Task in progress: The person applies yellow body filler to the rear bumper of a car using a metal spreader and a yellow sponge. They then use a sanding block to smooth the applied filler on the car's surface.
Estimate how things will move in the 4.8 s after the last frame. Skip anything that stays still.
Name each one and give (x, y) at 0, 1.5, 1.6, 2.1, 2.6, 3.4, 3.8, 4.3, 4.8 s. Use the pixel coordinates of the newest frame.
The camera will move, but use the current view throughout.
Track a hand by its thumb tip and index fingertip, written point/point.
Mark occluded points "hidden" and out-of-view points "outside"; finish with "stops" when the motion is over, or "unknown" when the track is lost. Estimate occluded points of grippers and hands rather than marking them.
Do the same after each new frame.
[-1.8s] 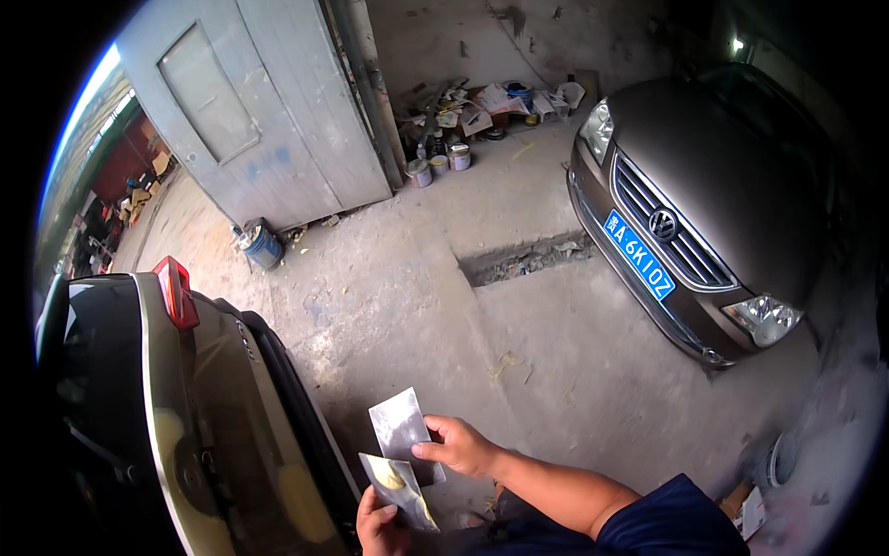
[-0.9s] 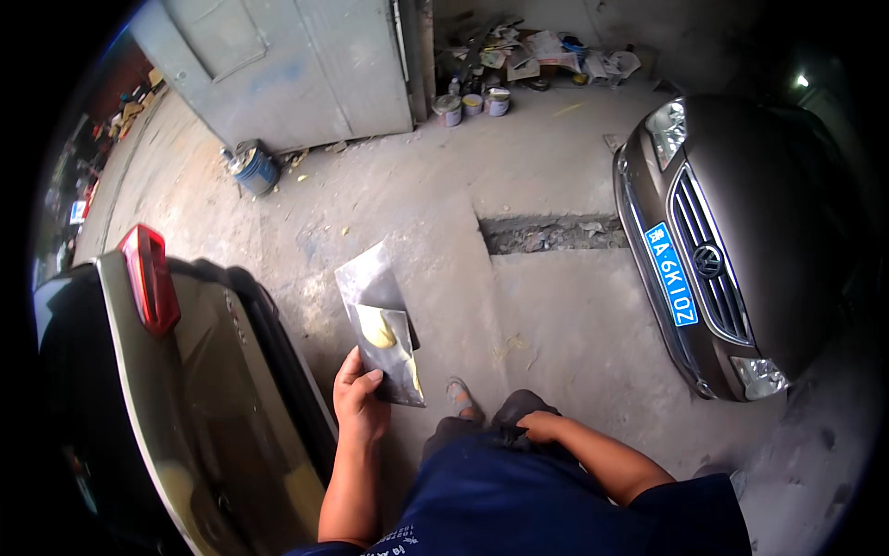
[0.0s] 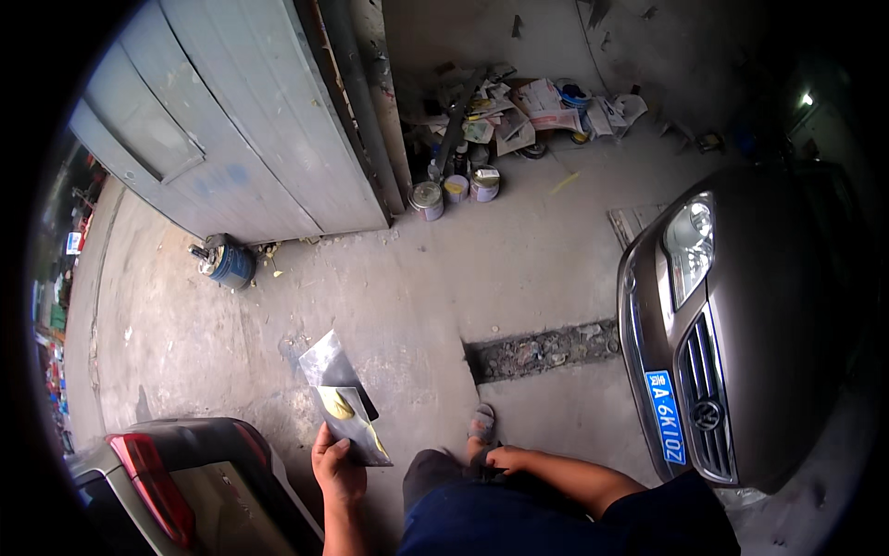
metal spreader with yellow filler blob: (353, 424) hidden hidden (368, 267) (297, 366) (283, 540) outside outside hidden
plain metal spreader: (331, 366) (392, 244) (390, 247) (370, 260) (280, 332) (219, 525) outside outside hidden
yellow plastic spreader: (454, 186) hidden hidden (439, 186) (364, 220) outside outside outside outside
left hand: (343, 444)/(340, 411) (395, 235)/(394, 250) (394, 240)/(394, 253) (369, 265)/(368, 270) (296, 374)/(287, 357) outside/(285, 552) outside outside unknown
right hand: (491, 478)/(490, 471) (456, 198)/(455, 191) (456, 198)/(454, 192) (442, 200)/(441, 198) (375, 234)/(372, 228) outside outside outside outside

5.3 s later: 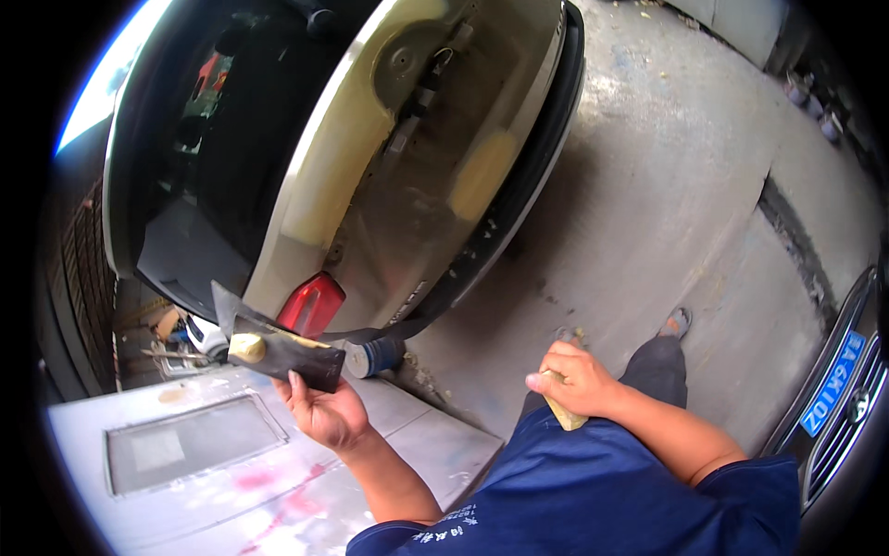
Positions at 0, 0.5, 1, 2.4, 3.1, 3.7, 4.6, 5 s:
metal spreader with yellow filler blob: (285, 353) (215, 317) (210, 277) stops
plain metal spreader: (236, 310) (195, 286) (191, 246) (180, 246) stops
yellow plastic spreader: (561, 403) (525, 380) (492, 300) (386, 147) (376, 160) (369, 174) (355, 198) (351, 206)
left hand: (294, 377)/(272, 355) (218, 335)/(213, 320) (220, 290)/(204, 265) (214, 291)/(195, 264) stops
right hand: (535, 386)/(549, 379) (501, 358)/(512, 364) (493, 292)/(496, 282) (388, 164)/(393, 146) (377, 181)/(385, 158) (369, 194)/(379, 171) (359, 216)/(364, 192) (355, 224)/(360, 200)

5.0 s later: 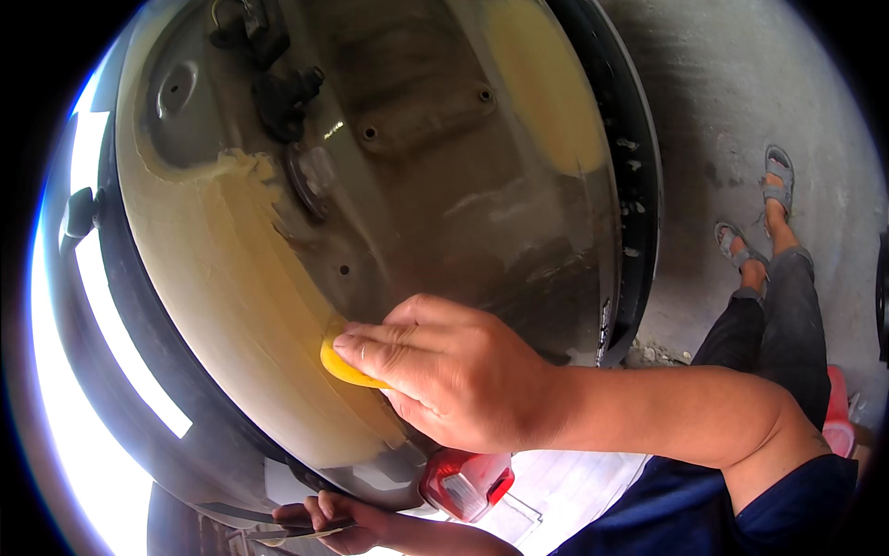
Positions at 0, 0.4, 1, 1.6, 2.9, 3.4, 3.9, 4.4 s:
metal spreader with yellow filler blob: (299, 531) (298, 530) (297, 531) (296, 532) (297, 532) (296, 533) (316, 531) (376, 537)
plain metal spreader: (244, 513) (245, 514) (242, 513) (243, 514) (245, 516) (252, 515) (248, 503) (271, 477)
yellow plastic spreader: (349, 364) (362, 382) (376, 401) (386, 416) (413, 451) (430, 464) (525, 488) outside
left hand: (320, 535)/(279, 515) (320, 535)/(278, 515) (321, 536)/(277, 516) (320, 537)/(278, 517) (318, 535)/(273, 518) (315, 537)/(277, 517) (331, 551)/(292, 523) outside/(358, 520)
right hand: (394, 379)/(352, 341) (406, 401)/(365, 360) (421, 422)/(380, 384) (429, 433)/(386, 402) (448, 465)/(412, 437) (467, 472)/(428, 448) (541, 500)/(514, 457) outside

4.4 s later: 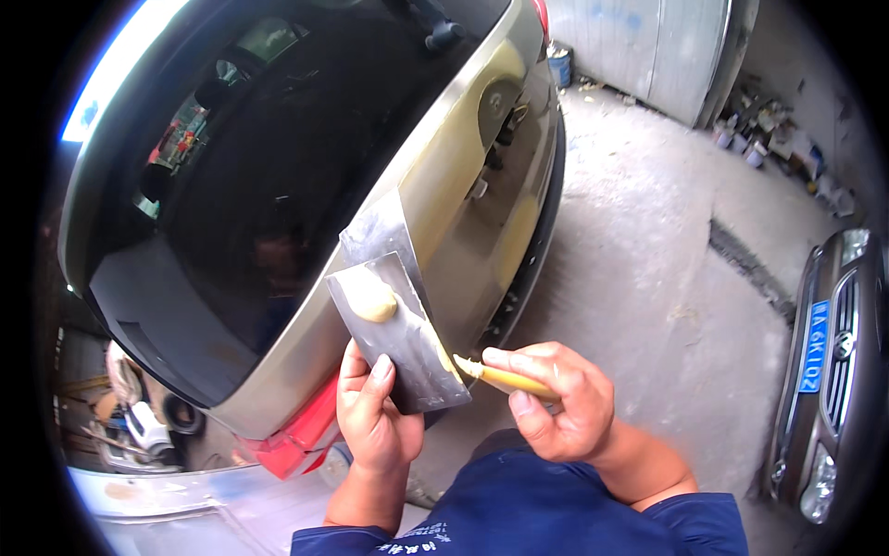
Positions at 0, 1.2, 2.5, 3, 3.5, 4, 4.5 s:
metal spreader with yellow filler blob: (397, 332) (510, 329) (589, 347) (609, 369) (589, 350) (555, 349) (293, 356)
plain metal spreader: (378, 234) (485, 205) (608, 249) (651, 266) (616, 253) (572, 256) (281, 276)
yellow plastic spreader: (506, 378) (607, 436) (636, 420) (676, 398) (635, 386) (679, 381) (559, 323)
left hand: (383, 364)/(375, 318) (493, 359)/(502, 301) (568, 364)/(591, 319) (587, 377)/(611, 339) (571, 364)/(595, 328) (537, 365)/(556, 327) (300, 376)/(281, 315)
right hand: (516, 390)/(515, 357) (605, 446)/(625, 410) (655, 433)/(653, 416) (699, 383)/(692, 339) (644, 410)/(647, 407) (675, 393)/(699, 376) (566, 331)/(566, 317)

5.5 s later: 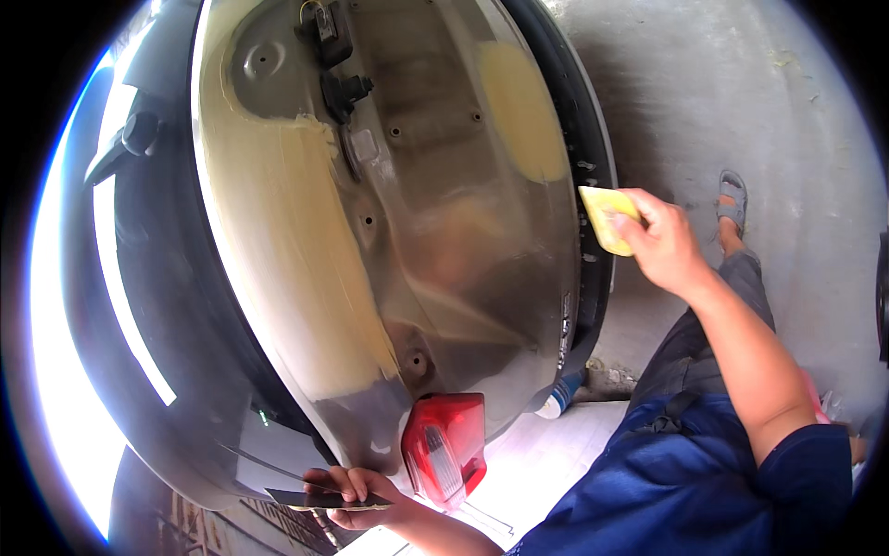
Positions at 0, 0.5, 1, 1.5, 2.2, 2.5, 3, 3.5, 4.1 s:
metal spreader with yellow filler blob: (328, 500) (340, 526) (327, 504) (333, 497) outside outside (734, 522) hidden hidden
plain metal spreader: (271, 466) (287, 497) (278, 468) (290, 466) (389, 537) outside (688, 427) hidden hidden
yellow plastic spreader: (608, 218) (685, 260) (691, 284) (730, 289) (798, 283) (834, 235) hidden hidden hidden
left hand: (335, 510)/(304, 482) (345, 534)/(317, 504) (334, 514)/(306, 487) (339, 506)/(315, 482) outside/(418, 553) outside outside/(705, 510) unknown
right hand: (621, 215)/(615, 195) (689, 251)/(689, 247) (698, 276)/(696, 271) (737, 278)/(728, 270) (805, 273)/(797, 261) (839, 219)/(825, 220) unknown

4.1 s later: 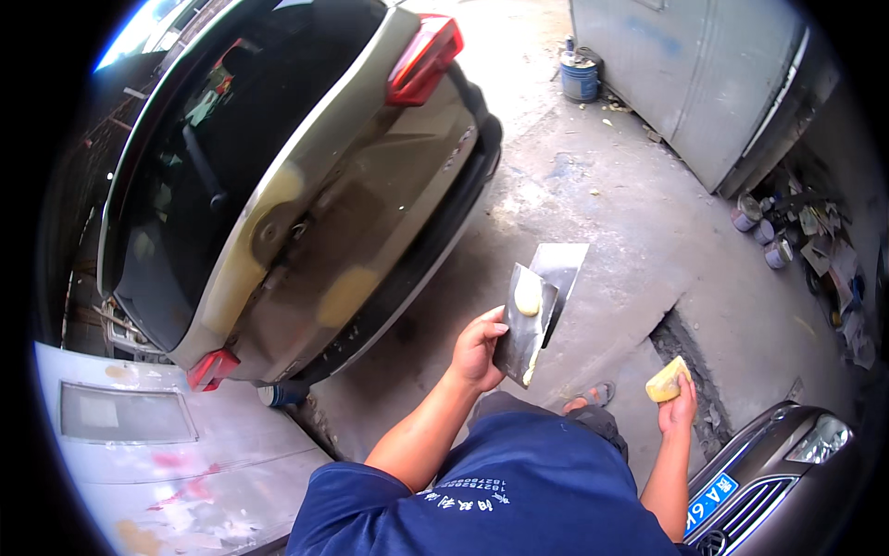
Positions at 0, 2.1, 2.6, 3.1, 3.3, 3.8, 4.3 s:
metal spreader with yellow filler blob: (525, 324) (814, 123) (811, 106) (812, 101) (812, 100) (808, 97) (812, 110)
plain metal spreader: (558, 275) (804, 96) (797, 78) (796, 71) (795, 69) (793, 69) (803, 89)
yellow plastic spreader: (667, 379) (835, 152) (832, 140) (829, 132) (829, 130) (827, 128) (834, 138)
left hand: (501, 326)/(529, 308) (816, 127)/(810, 121) (815, 112)/(808, 105) (814, 105)/(807, 97) (814, 104)/(807, 96) (811, 101)/(804, 94) (812, 111)/(808, 107)
right hand: (683, 376)/(681, 368) (837, 156)/(837, 153) (834, 144)/(835, 139) (830, 134)/(831, 128) (831, 133)/(832, 128) (829, 132)/(830, 129) (837, 133)/(835, 133)

